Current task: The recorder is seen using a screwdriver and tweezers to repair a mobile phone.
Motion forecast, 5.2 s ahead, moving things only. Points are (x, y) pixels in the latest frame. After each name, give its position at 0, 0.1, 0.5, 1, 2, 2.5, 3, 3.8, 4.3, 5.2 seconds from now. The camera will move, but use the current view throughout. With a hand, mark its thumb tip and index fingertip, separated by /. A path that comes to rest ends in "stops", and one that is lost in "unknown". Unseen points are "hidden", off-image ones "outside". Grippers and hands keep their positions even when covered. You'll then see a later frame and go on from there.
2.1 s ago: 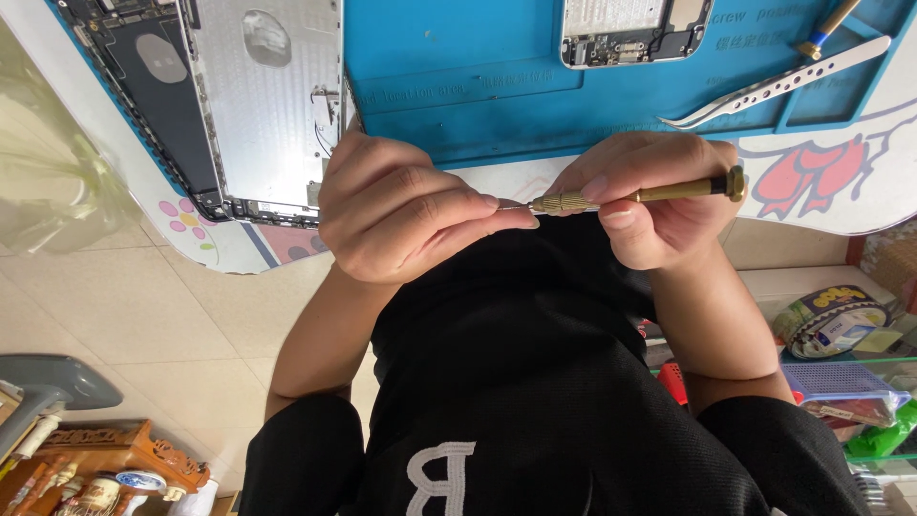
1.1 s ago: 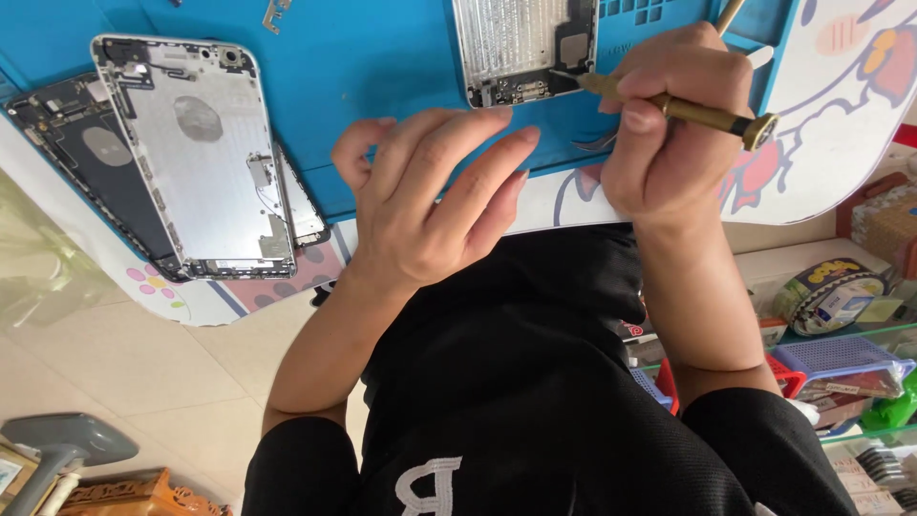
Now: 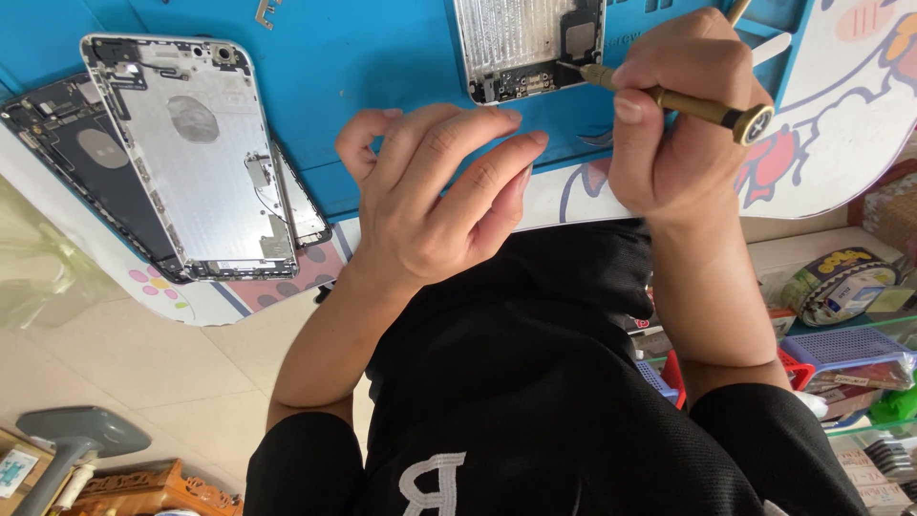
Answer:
gold screwdriver with black band: (666, 99) (662, 97) (646, 61) (622, 82) (632, 83) (614, 90) (562, 129) (503, 174) (500, 148) (495, 160)
left hand: (512, 165)/(531, 141) (513, 171)/(535, 146) (529, 230)/(539, 232) (540, 260)/(544, 257) (537, 254)/(538, 256) (537, 252)/(539, 256) (533, 259)/(534, 260) (479, 308)/(429, 307) (477, 289)/(433, 292) (463, 283)/(447, 275)
right hand: (632, 81)/(642, 68) (607, 67)/(629, 61) (615, 92)/(692, 23) (600, 99)/(664, 78) (611, 105)/(709, 62) (604, 99)/(673, 67) (582, 105)/(651, 94) (487, 188)/(503, 155) (498, 168)/(508, 139) (493, 177)/(500, 151)

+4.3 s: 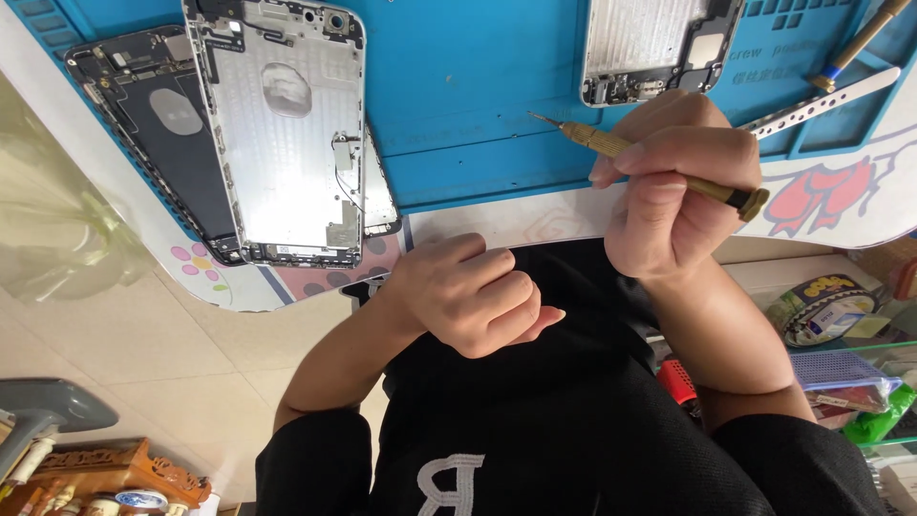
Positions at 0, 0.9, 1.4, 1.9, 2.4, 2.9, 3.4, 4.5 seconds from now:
gold screwdriver with black band: (652, 162) (642, 173) (655, 211) (707, 222) (657, 232) (652, 226) (609, 211) (565, 210)
left hand: (555, 296)/(505, 293) (549, 289)/(534, 279) (539, 229)/(524, 213) (497, 133)/(447, 118) (467, 102)/(455, 76) (455, 104)/(451, 74) (450, 120)/(449, 87) (460, 318)/(444, 324)
right hand: (658, 184)/(652, 152) (648, 192)/(637, 163) (671, 228)/(644, 202) (761, 246)/(723, 213) (682, 252)/(653, 221) (683, 248)/(653, 212) (607, 215)/(600, 198) (550, 206)/(542, 197)

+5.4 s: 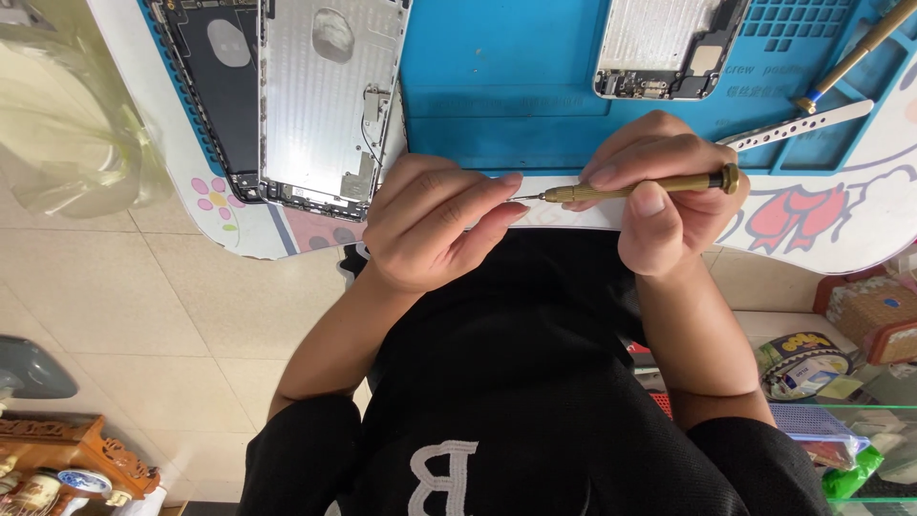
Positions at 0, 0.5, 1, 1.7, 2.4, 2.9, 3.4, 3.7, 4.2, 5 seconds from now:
gold screwdriver with black band: (630, 188) (630, 186) (630, 183) (910, 108) (829, 132) (809, 135) (785, 145) (812, 113) (798, 137) (788, 136)
left hand: (528, 198)/(514, 172) (518, 189)/(507, 175) (519, 190)/(500, 184) (600, 175)/(626, 130) (677, 143)/(698, 70) (687, 148)/(694, 70) (687, 160)/(696, 80) (682, 159)/(697, 83) (685, 162)/(706, 90) (677, 165)/(698, 97)
right hand: (642, 182)/(610, 173) (642, 182)/(610, 175) (638, 179)/(604, 172) (882, 100)/(902, 77) (774, 105)/(803, 95) (760, 104)/(788, 98) (747, 138)/(760, 121) (770, 138)/(855, 102) (786, 155)/(826, 144) (768, 147)/(843, 161)

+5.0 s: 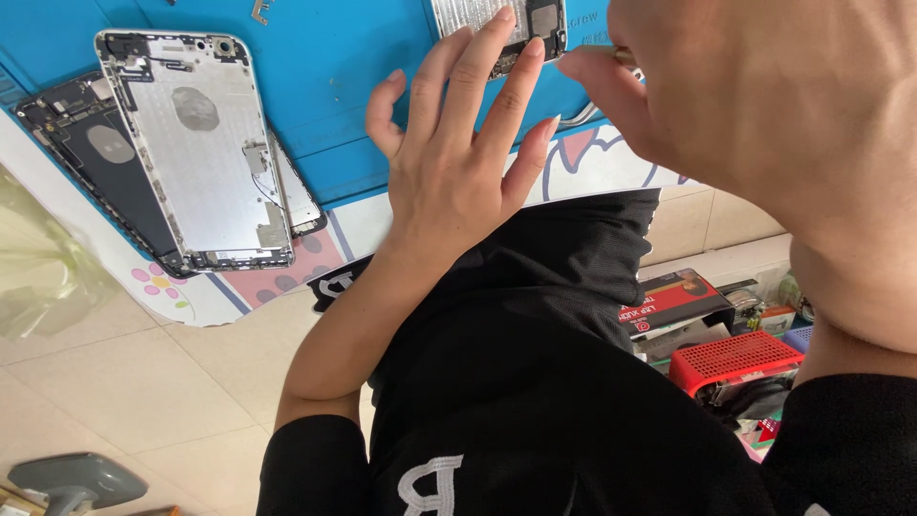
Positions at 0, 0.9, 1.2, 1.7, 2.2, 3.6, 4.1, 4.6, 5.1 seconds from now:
gold screwdriver with black band: (622, 56) (630, 43) (634, 47) (628, 52) (676, 41) (708, 22) outside outside outside
left hand: (544, 119)/(529, 50) (549, 114)/(531, 44) (550, 118)/(533, 46) (551, 110)/(538, 35) (500, 92)/(546, 33) (518, 67)/(546, 24) (525, 80)/(531, 53) (518, 101)/(538, 68) (506, 52)/(536, 19)
right hand: (608, 74)/(684, 61) (628, 70)/(680, 38) (618, 68)/(669, 28) (595, 58)/(637, 36) (616, 50)/(627, 46) (645, 24)/(634, 29) outside/(617, 13) outside outside/(624, 11)

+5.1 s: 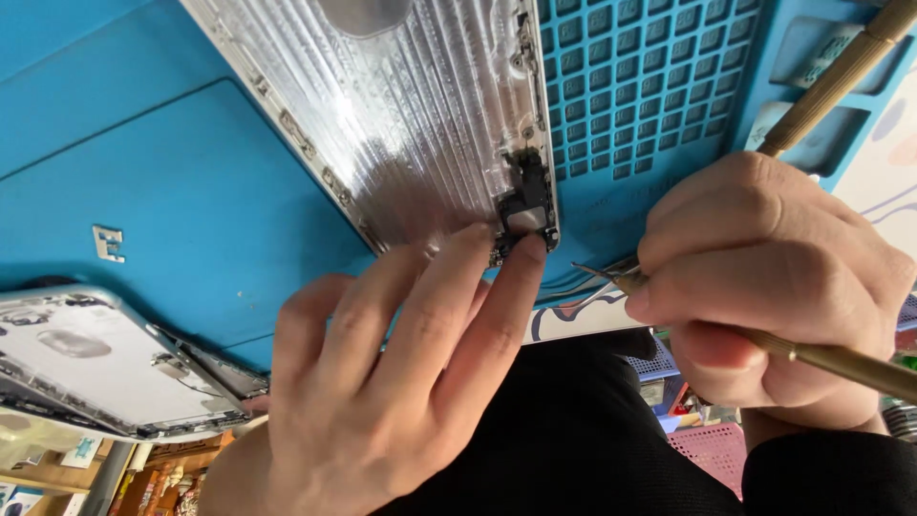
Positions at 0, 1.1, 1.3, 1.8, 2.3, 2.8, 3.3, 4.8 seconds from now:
gold screwdriver with black band: (767, 344) (738, 362) (733, 367) (796, 354) (775, 356) (723, 352) (708, 361) (680, 357)
silver phone back housing with flex cables: (93, 365) (93, 365) (93, 365) (79, 408) (136, 469) (123, 382) (161, 441) (161, 441)
left hand: (473, 284)/(516, 240) (449, 281)/(483, 225) (445, 270)/(460, 243) (541, 384)/(520, 317) (486, 397)/(462, 415) (251, 447)/(240, 490) (234, 426)/(222, 447) (150, 489)/(112, 511)
right hand: (669, 362)/(649, 290) (621, 356)/(618, 275) (612, 364)/(614, 275) (703, 396)/(666, 289) (691, 410)/(657, 297) (645, 385)/(630, 293) (631, 389)/(627, 298) (597, 359)/(597, 309)

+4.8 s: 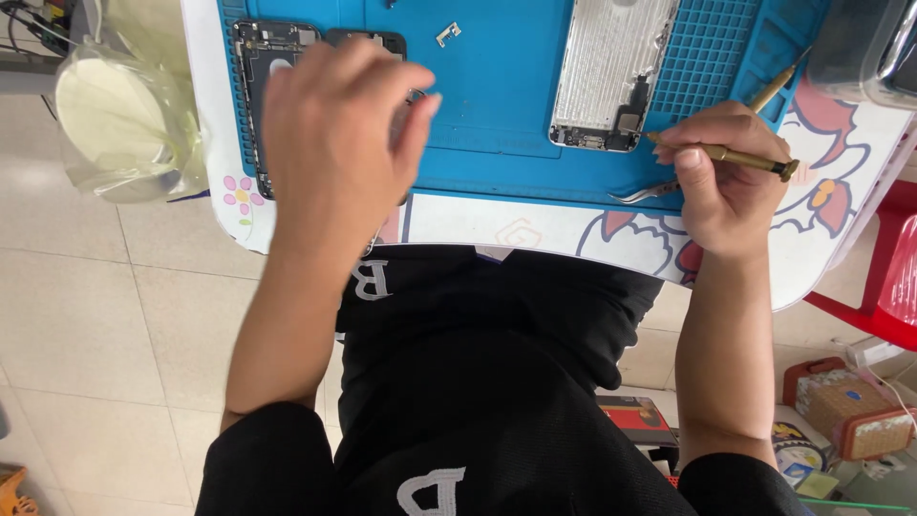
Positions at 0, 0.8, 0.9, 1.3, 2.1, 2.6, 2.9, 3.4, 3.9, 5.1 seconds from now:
gold screwdriver with black band: (719, 152) (831, 192) (864, 186) (849, 167) (827, 168) (812, 165) (809, 161) (805, 160) (799, 161) (768, 169)
small metal antenna piece with thin cable: (389, 164) (389, 164) (389, 164) (389, 164) (389, 164) (389, 164) (389, 164) (384, 160) (375, 143) (666, 187)
left hand: (433, 106)/(428, 91) (544, 246)/(557, 224) (622, 345)/(645, 367) (614, 498)/outside (499, 471)/(567, 480) (516, 370)/(534, 365) (390, 187)/(368, 177) (375, 176)/(366, 149) (363, 164)/(352, 153) (664, 206)/(692, 169)
right hand: (683, 147)/(679, 143) (819, 174)/(789, 160) (860, 172)/(824, 154) (847, 151)/(817, 137) (824, 156)/(795, 148) (807, 152)/(787, 139) (801, 149)/(778, 139) (805, 157)/(770, 139) (796, 156)/(766, 135) (686, 188)/(726, 177)

